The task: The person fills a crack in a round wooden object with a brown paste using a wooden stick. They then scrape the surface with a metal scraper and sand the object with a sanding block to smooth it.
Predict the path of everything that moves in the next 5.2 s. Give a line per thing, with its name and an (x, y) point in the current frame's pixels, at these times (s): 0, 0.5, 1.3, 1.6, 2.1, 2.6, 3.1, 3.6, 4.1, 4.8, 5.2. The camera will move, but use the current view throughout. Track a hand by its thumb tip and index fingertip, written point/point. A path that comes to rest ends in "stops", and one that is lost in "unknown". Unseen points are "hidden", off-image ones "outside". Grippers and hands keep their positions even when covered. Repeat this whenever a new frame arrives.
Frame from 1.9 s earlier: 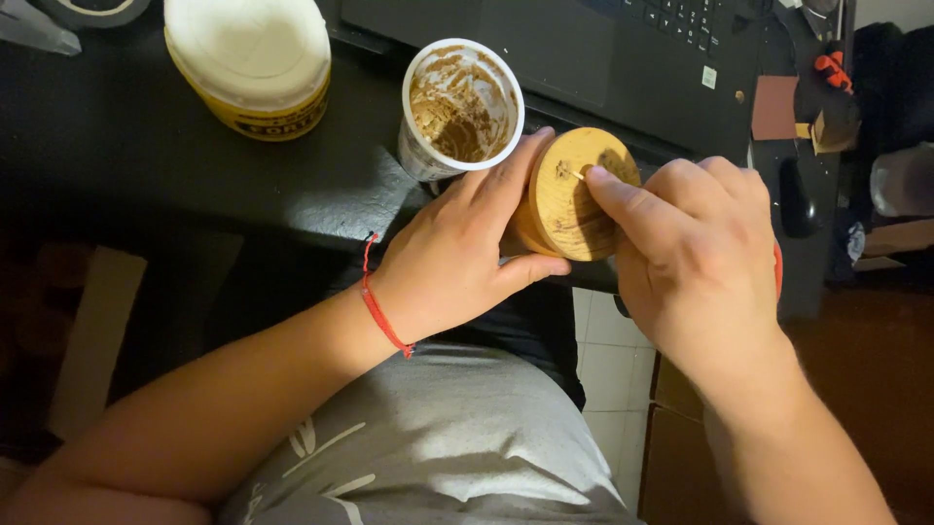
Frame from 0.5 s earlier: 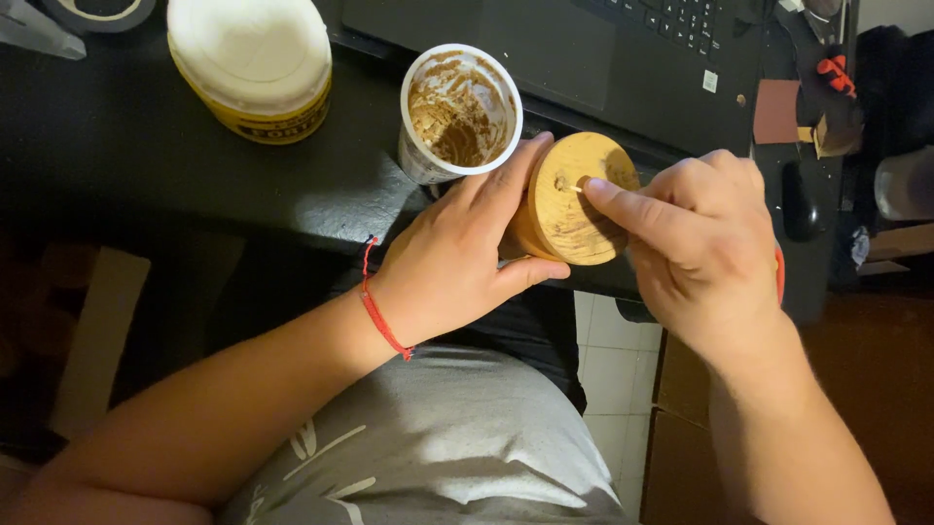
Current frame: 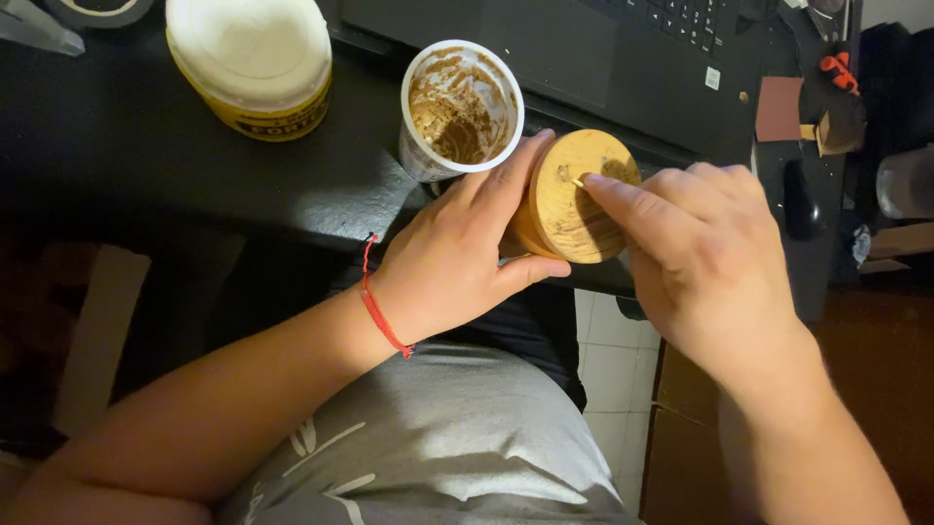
thin wooden stick: (576, 181) (581, 198) (591, 211) (578, 193) (580, 187) (578, 188) (578, 192) (584, 194) (590, 187) (644, 233) (667, 200)
right hand: (655, 215)/(596, 181) (624, 228)/(603, 204) (628, 220)/(605, 217) (621, 220)/(601, 206) (620, 222)/(600, 202) (616, 220)/(602, 200) (609, 227)/(600, 206) (633, 222)/(607, 207) (647, 218)/(614, 202) (671, 250)/(666, 228) (684, 218)/(677, 201)

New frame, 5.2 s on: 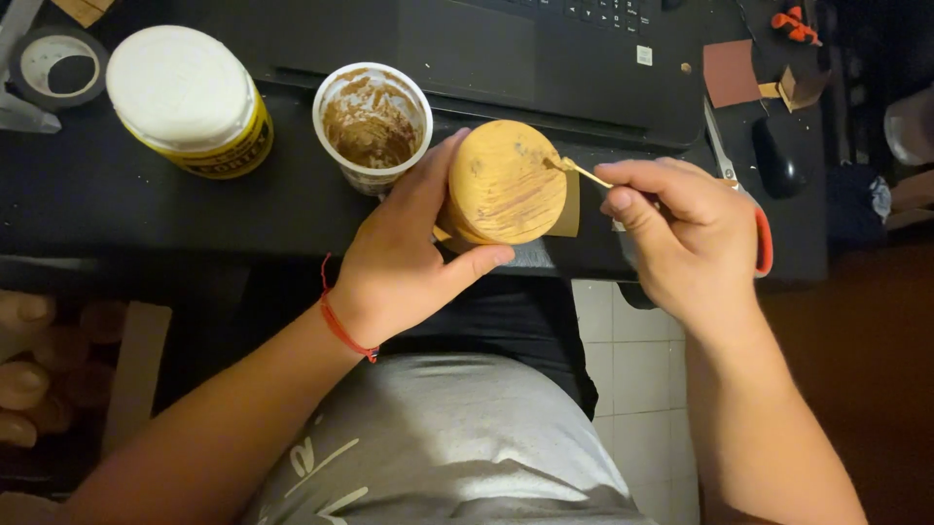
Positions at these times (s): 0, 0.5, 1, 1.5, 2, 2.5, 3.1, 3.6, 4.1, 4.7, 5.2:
round wooden container: (505, 184) (504, 182) (505, 189) (511, 196) (508, 182) (510, 190) (511, 201) stops
thin wooden stick: (590, 175) (598, 139) (591, 157) (576, 173) (575, 181) (569, 185) (561, 190) (571, 180) (566, 187) (562, 202) (560, 201)
left hand: (506, 257)/(468, 133) (509, 263)/(465, 127) (513, 265)/(471, 133) (502, 241)/(475, 137) (516, 216)/(490, 131) (504, 227)/(485, 141) (510, 245)/(479, 148) (499, 242)/(483, 141) (486, 251)/(477, 144) (485, 246)/(473, 138) (495, 244)/(474, 140)
right hand: (608, 189)/(601, 175) (615, 159)/(614, 139) (613, 167)/(603, 159) (600, 176)/(591, 170) (601, 178)/(587, 177) (593, 187)/(589, 179) (593, 195)/(578, 187) (602, 174)/(589, 176) (580, 203)/(586, 192) (586, 212)/(585, 208) (578, 212)/(581, 220)

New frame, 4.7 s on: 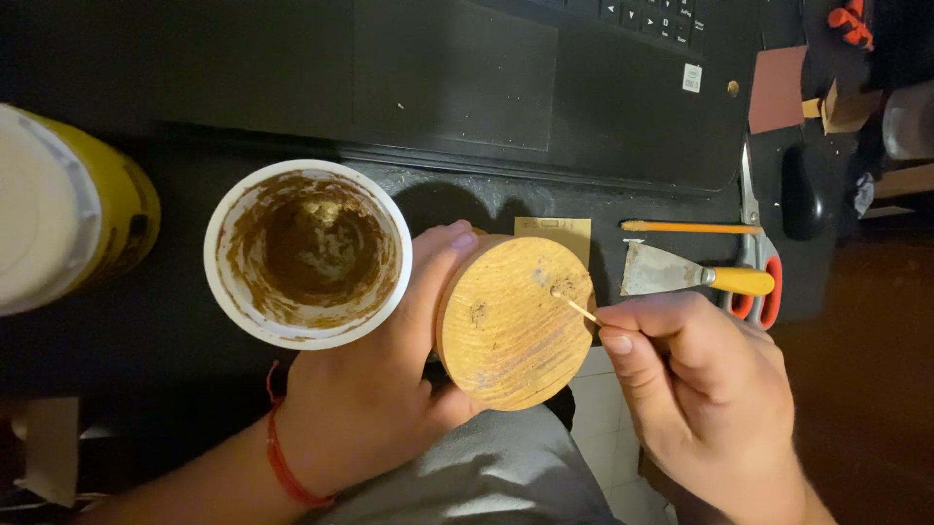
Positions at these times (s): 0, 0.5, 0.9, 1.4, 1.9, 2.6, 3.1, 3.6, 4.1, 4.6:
thin wooden stick: (581, 309) (581, 314) (589, 324) (582, 306) (590, 305) (596, 288) (588, 308) (590, 300) (583, 318) (577, 318)
right hand: (613, 332)/(612, 324) (606, 340)/(606, 345) (615, 347)/(619, 347) (600, 339)/(610, 319) (614, 333)/(617, 320) (620, 306)/(625, 295) (601, 346)/(610, 328) (605, 320)/(612, 306) (610, 343)/(608, 330) (608, 346)/(609, 338)

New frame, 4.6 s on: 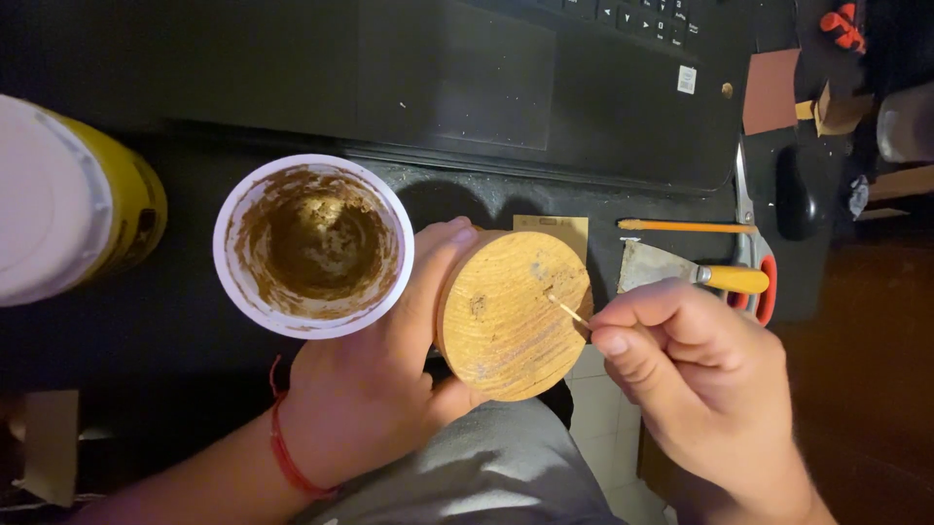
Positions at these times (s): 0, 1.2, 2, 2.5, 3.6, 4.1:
thin wooden stick: (572, 314) (567, 320) (515, 317) (522, 302) (522, 303) (536, 306)
left hand: (484, 362)/(470, 233) (478, 362)/(467, 236) (504, 375)/(474, 244) (508, 370)/(469, 240) (507, 379)/(466, 244) (504, 378)/(462, 244)
right hand: (602, 340)/(603, 333) (600, 348)/(600, 342) (570, 332)/(559, 323) (559, 303)/(560, 301) (560, 312)/(571, 325) (563, 323)/(576, 318)

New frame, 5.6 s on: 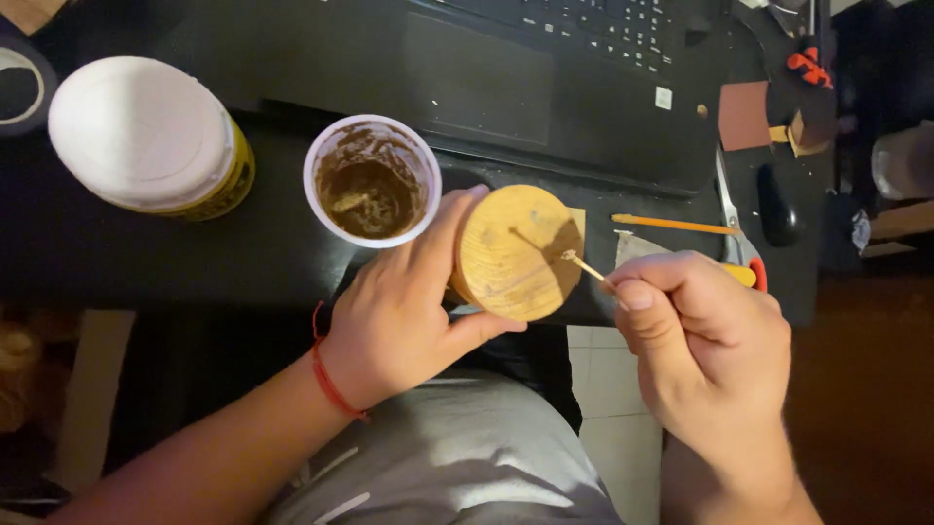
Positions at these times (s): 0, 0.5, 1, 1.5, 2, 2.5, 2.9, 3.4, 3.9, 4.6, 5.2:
thin wooden stick: (590, 270) (634, 271) (586, 264) stops
metal scraper with yellow handle: (671, 254) (671, 254) (671, 254) (659, 249) (631, 226) (620, 223) (607, 210) (607, 208) (625, 214) (605, 231) (564, 206)
left hand: (519, 329)/(479, 194) (503, 322)/(481, 194) (501, 318)/(479, 195) (500, 324)/(479, 199) (521, 335)/(490, 189) stops
right hand: (629, 282)/(615, 301) (658, 284)/(652, 279) (620, 245)/(607, 238) (704, 290)/(703, 270) (733, 340)/(648, 252) (696, 322)/(609, 242) (676, 311)/(601, 234) (675, 319)/(604, 233) (718, 332)/(629, 247) (690, 338)/(601, 268) (636, 315)/(549, 241)

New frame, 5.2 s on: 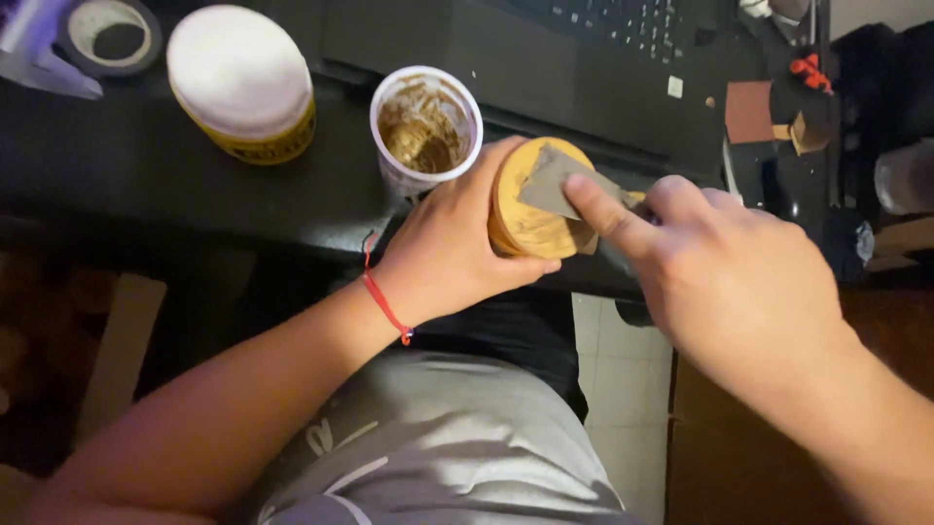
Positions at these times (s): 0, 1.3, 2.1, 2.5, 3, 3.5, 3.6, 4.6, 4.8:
metal scraper with yellow handle: (584, 191) (644, 242) (601, 228) (595, 181) (670, 253) (689, 273) (682, 267) (661, 229) (667, 239)
left hand: (552, 269)/(530, 147) (549, 268)/(529, 146) (554, 265)/(528, 145) (557, 271)/(532, 147) (541, 266)/(514, 149) (405, 243)/(410, 230) (407, 245)/(413, 236) (560, 267)/(510, 138) (568, 267)/(529, 152)
right hand: (658, 256)/(582, 187) (716, 306)/(639, 239) (662, 282)/(589, 225) (658, 245)/(588, 176) (688, 280)/(635, 273) (694, 293)/(678, 238) (683, 290)/(677, 250) (671, 255)/(670, 213) (683, 265)/(687, 210)

